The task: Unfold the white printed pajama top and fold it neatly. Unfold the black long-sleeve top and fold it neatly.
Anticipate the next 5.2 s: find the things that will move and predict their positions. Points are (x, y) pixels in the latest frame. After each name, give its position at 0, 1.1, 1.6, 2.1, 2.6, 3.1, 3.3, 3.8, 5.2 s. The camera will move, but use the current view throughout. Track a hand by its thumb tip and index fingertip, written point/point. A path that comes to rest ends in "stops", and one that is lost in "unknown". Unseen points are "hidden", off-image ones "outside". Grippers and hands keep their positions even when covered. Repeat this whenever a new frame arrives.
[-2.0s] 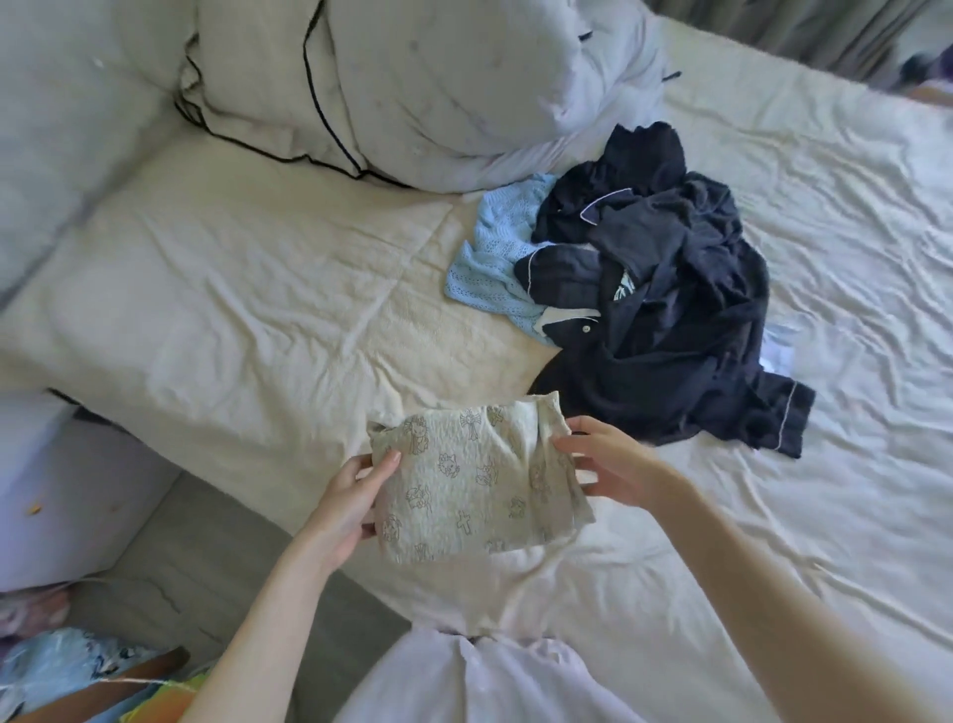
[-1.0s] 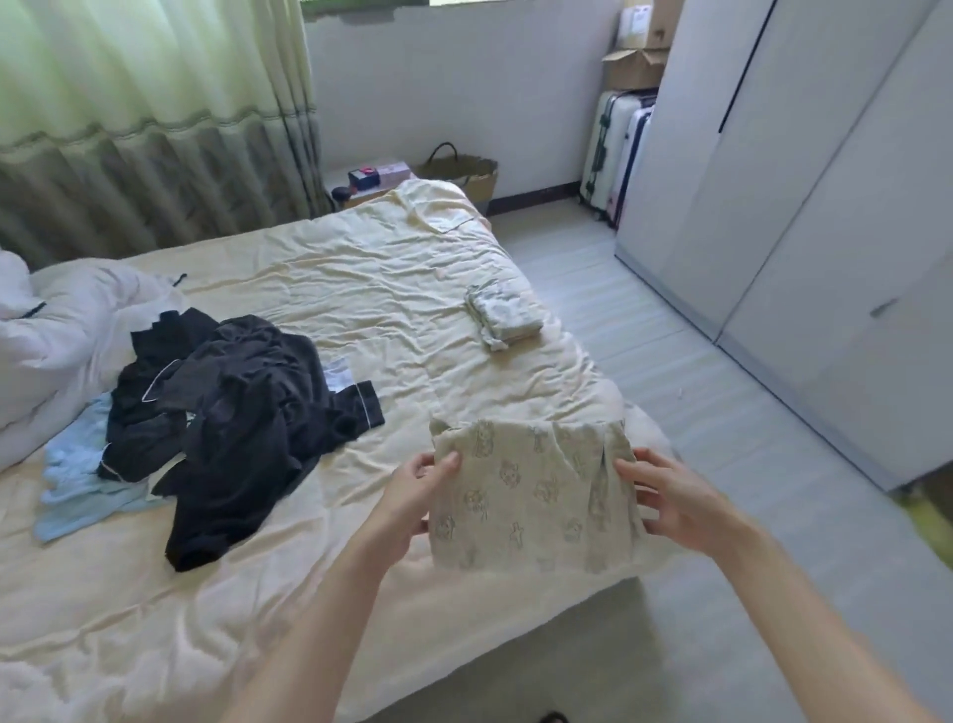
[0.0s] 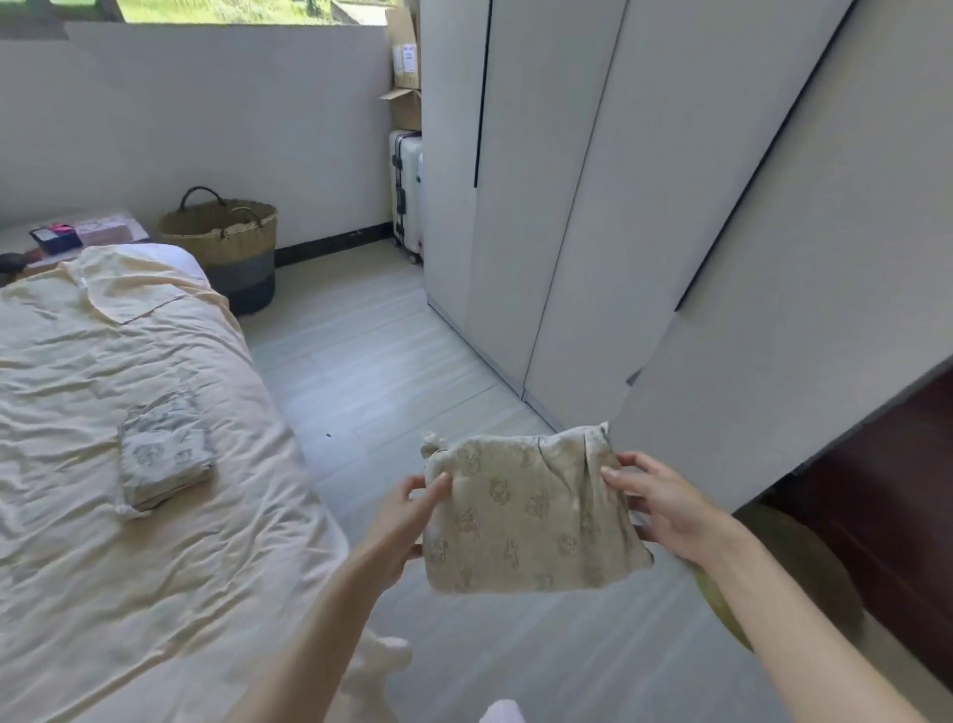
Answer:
folded white printed pajama top: (529, 511) (261, 487) (182, 541) (165, 553) (166, 559) (170, 567) (170, 567) (170, 567) hidden
left hand: (445, 472)/(445, 486) (233, 533)/(225, 568) (161, 582)/(154, 614) (151, 599)/(113, 617) (193, 574)/(145, 589) (157, 630)/(91, 657) (195, 692)/outside outside unknown
right hand: (597, 471)/(596, 468) (241, 436)/(229, 437) (163, 497)/(142, 505) (153, 508)/(122, 512) (166, 535)/(126, 541) (156, 565)/(90, 562) (199, 609)/(124, 600) outside unknown

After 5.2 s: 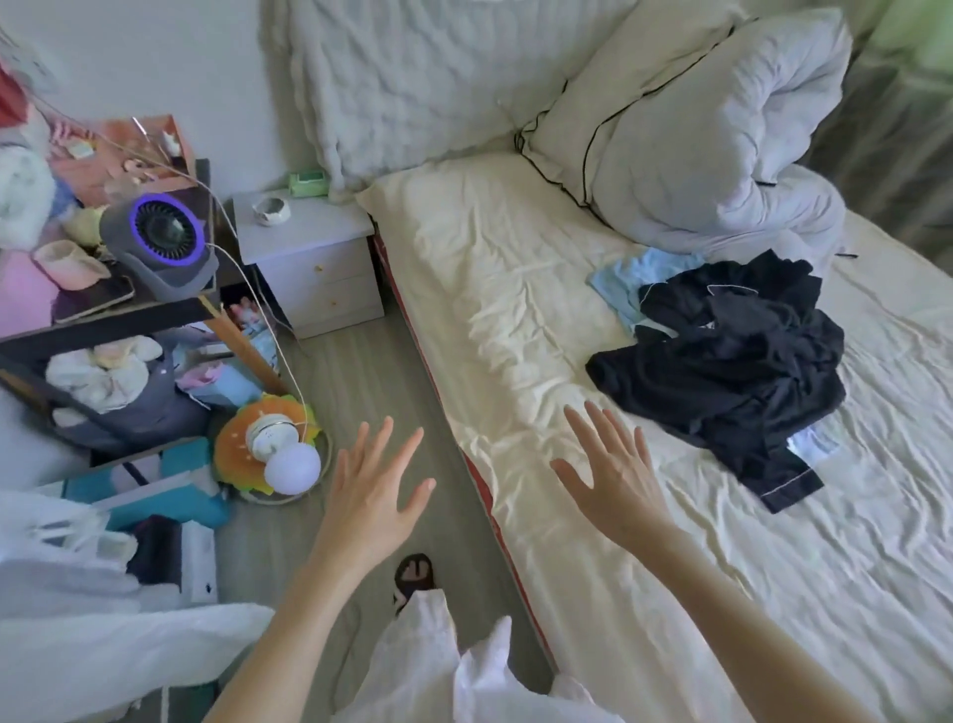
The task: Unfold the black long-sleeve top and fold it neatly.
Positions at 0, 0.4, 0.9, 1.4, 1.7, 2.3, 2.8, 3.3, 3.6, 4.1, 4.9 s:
black long-sleeve top: (677, 385) (677, 385) (677, 385) (666, 387) (678, 343) (667, 229) (572, 85) (557, 60) (562, 118) (577, 148) (549, 138)
left hand: (429, 476)/(416, 422) (417, 322)/(420, 290) (522, 349)/(529, 334) (554, 372)/(566, 360) (602, 336)/(623, 320) (641, 103)/(648, 100) outside outside outside (489, 35)/(497, 25) outside
right hand: (554, 455)/(569, 400) (521, 332)/(542, 302) (609, 358)/(622, 352) (616, 375)/(615, 375) (613, 335)/(611, 329) (688, 142)/(677, 133) outside outside outside outside outside/(682, 18)

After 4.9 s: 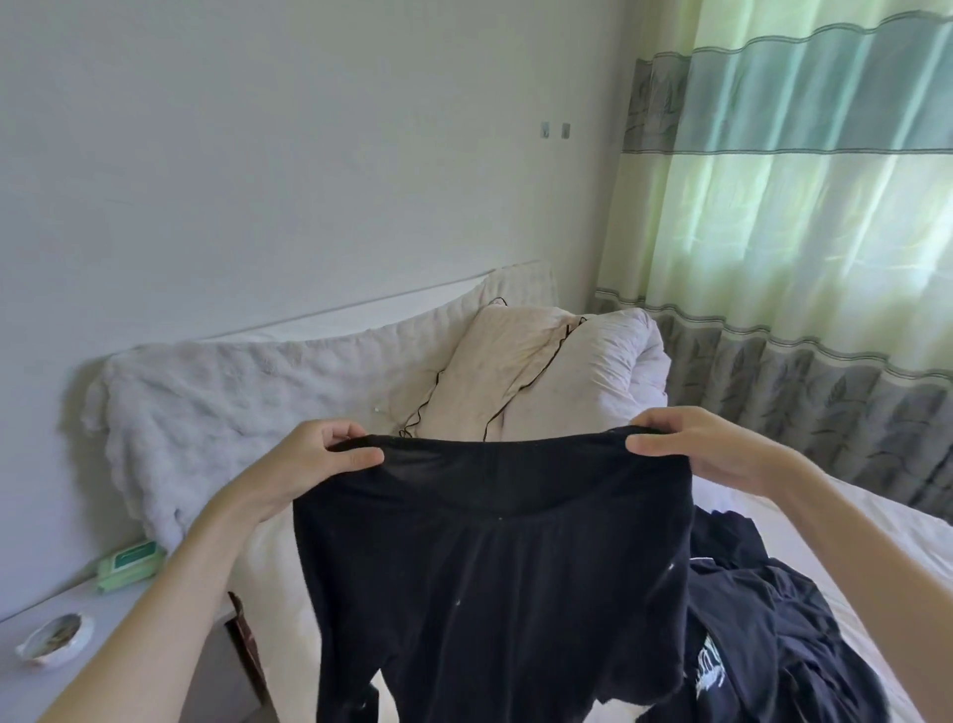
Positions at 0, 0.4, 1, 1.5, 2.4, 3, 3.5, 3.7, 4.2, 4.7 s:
black long-sleeve top: (499, 611) (498, 597) (514, 685) outside (509, 657) (506, 682) outside outside outside outside
left hand: (387, 451)/(385, 454) (369, 421)/(375, 420) (353, 577)/(352, 574) (239, 677)/outside (448, 505)/(445, 505) (445, 657)/(436, 640) outside outside outside outside
right hand: (622, 449)/(617, 451) (634, 428)/(629, 424) (648, 544)/(654, 543) (846, 713)/outside (583, 520)/(587, 523) (573, 670)/(574, 657) outside outside outside outside

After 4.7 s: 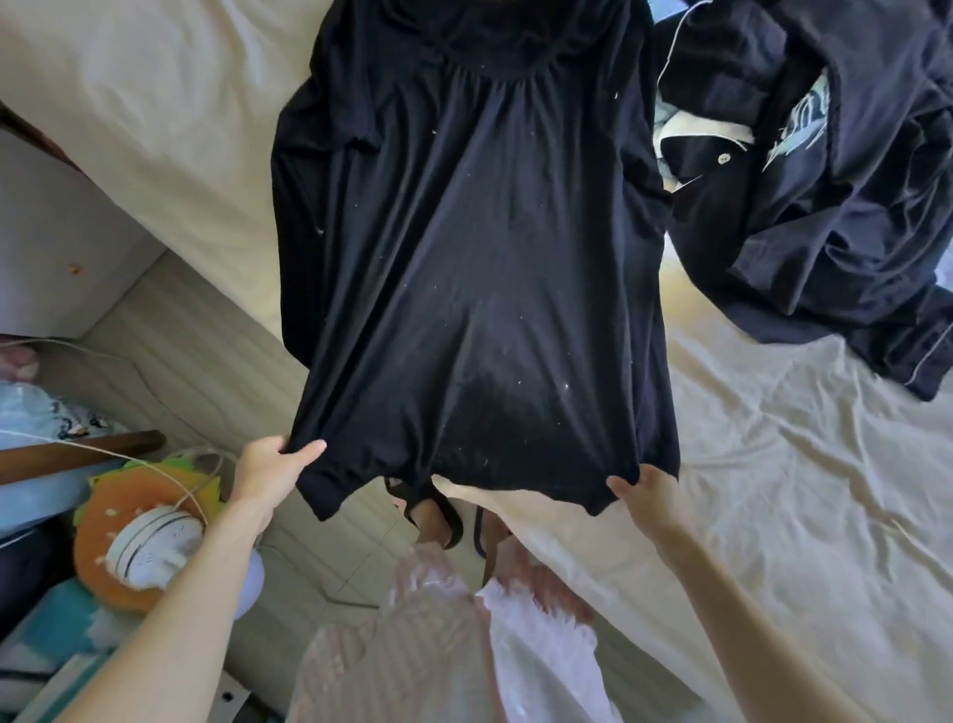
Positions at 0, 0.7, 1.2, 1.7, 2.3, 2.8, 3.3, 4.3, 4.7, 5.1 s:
black long-sleeve top: (479, 261) (486, 278) (479, 275) (495, 268) (529, 248) (494, 231) (483, 234) (526, 193) (516, 195) (502, 198)
left hand: (321, 440)/(313, 456) (318, 484)/(317, 473) (317, 510)/(310, 490) (535, 465)/(536, 409) (664, 358)/(653, 335) (454, 320)/(450, 304) (570, 169)/(560, 148) (604, 44)/(623, 30) (601, 48)/(595, 51) (581, 86)/(574, 78)
right hand: (613, 477)/(627, 494) (611, 493)/(618, 511) (637, 524)/(625, 518) (696, 440)/(697, 455) (684, 431)/(665, 426) (640, 302)/(620, 305) (601, 217)/(585, 236) (666, 157)/(654, 167) (634, 174)/(641, 167) (596, 194)/(588, 208)

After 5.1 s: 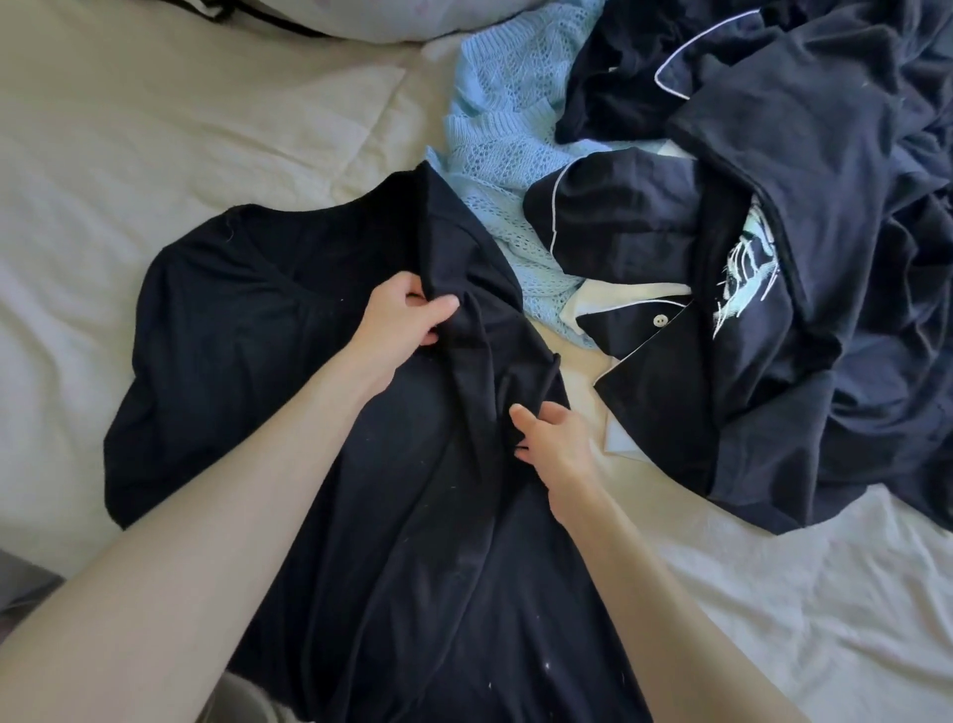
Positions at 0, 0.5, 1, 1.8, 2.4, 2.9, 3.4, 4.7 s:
black long-sleeve top: (395, 462) (375, 463) (379, 483) (374, 487) (379, 468) (371, 456) (351, 493) (336, 561)
left hand: (456, 297)/(443, 295) (417, 402)/(405, 391) (404, 420)/(397, 406) (318, 531)/(318, 570) (324, 450)/(335, 457) (364, 598)/(356, 615) (303, 608)/(309, 616) outside
right hand: (515, 404)/(510, 421) (498, 444)/(501, 462) (511, 445)/(499, 452) (506, 530)/(493, 547) (523, 368)/(523, 366) (423, 575)/(424, 578) (375, 594)/(376, 590) (371, 673)/(350, 694)

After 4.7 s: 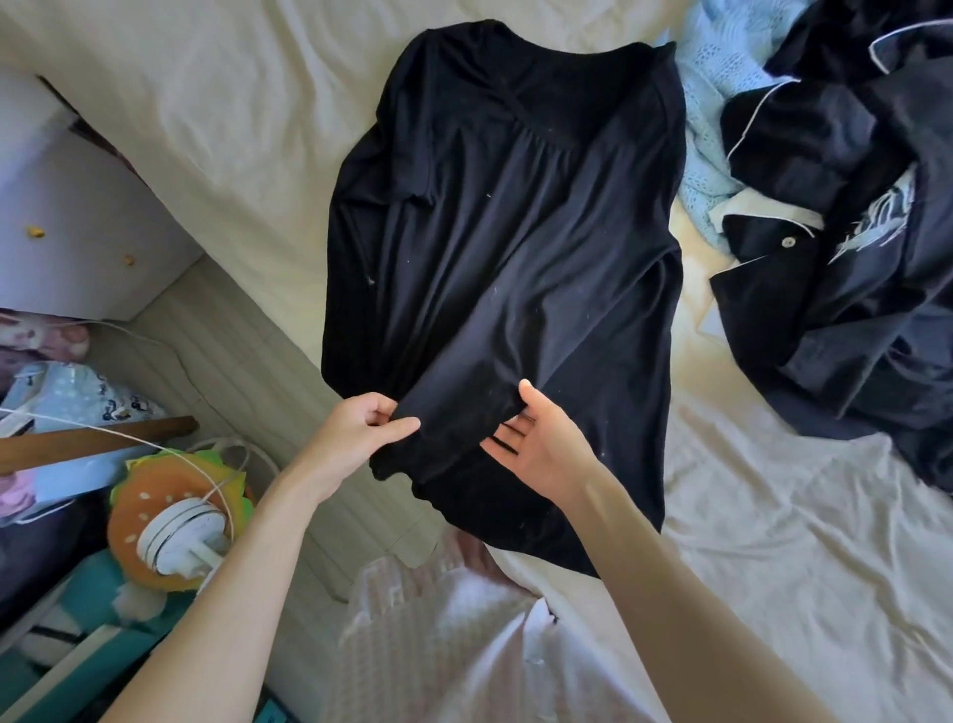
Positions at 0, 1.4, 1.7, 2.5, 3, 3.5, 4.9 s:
black long-sleeve top: (514, 298) (514, 301) (515, 301) (506, 271) (486, 259) (545, 315) (533, 292)
left hand: (417, 417)/(412, 423) (363, 509)/(366, 495) (350, 431)/(357, 419) (307, 337)/(309, 341) outside (585, 276)/(594, 244) (569, 372)/(556, 354)
right hand: (508, 385)/(485, 395) (462, 466)/(479, 457) (497, 396)/(500, 397) (439, 352)/(467, 303) (486, 338)/(497, 324) (603, 313)/(572, 322) (671, 383)/(629, 392)

